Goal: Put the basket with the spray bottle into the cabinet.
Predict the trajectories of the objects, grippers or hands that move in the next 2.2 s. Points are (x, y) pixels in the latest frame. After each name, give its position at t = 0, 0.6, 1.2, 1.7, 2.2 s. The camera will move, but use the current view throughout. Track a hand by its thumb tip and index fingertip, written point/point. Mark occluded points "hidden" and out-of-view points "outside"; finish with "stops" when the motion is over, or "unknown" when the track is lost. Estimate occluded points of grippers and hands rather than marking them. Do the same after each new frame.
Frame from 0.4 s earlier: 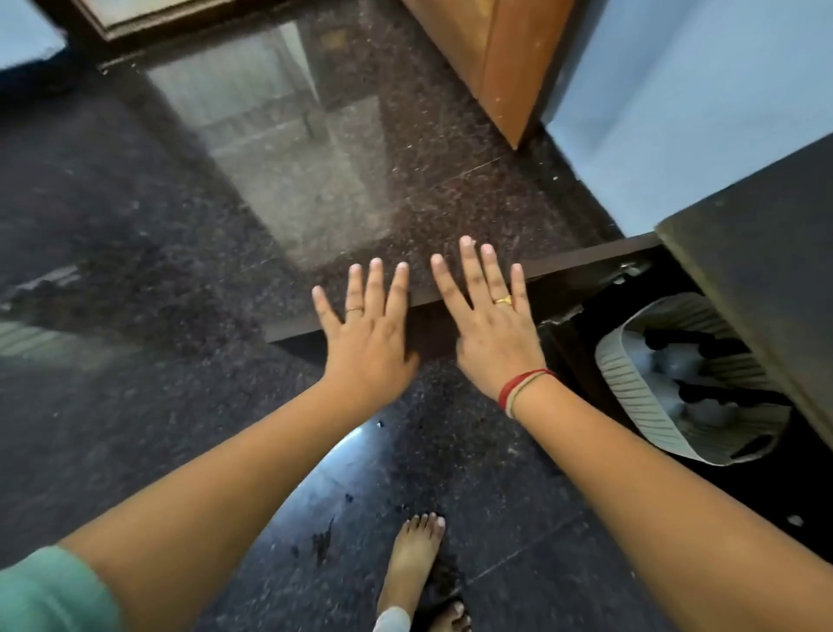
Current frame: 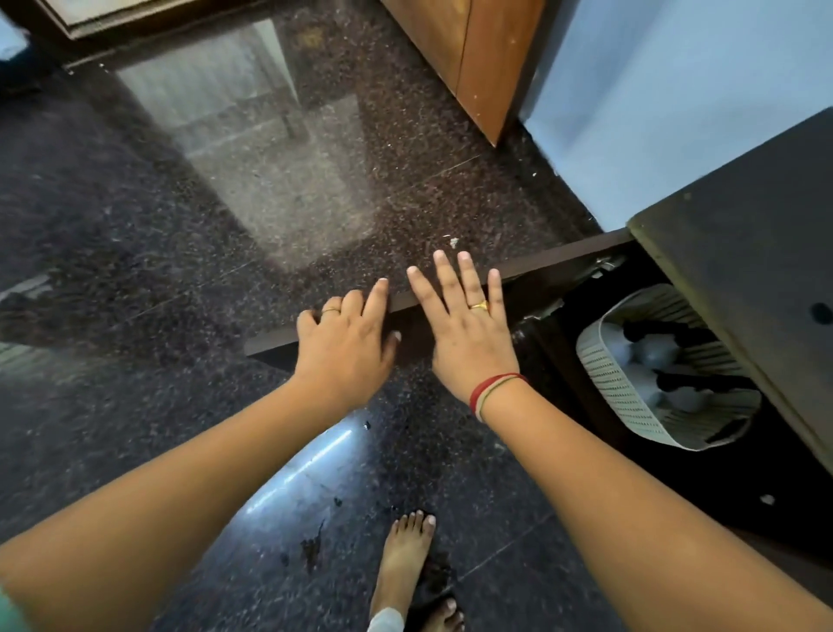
dark brown cabinet door: (423, 313) (522, 395) (684, 394) (787, 464) (784, 457)
left hand: (400, 328)/(380, 267) (487, 436)/(453, 456) (729, 501)/(693, 507) (801, 475)/outside (800, 473)/outside
right hand: (442, 333)/(416, 267) (505, 426)/(483, 405) (729, 583)/(753, 499) outside outside

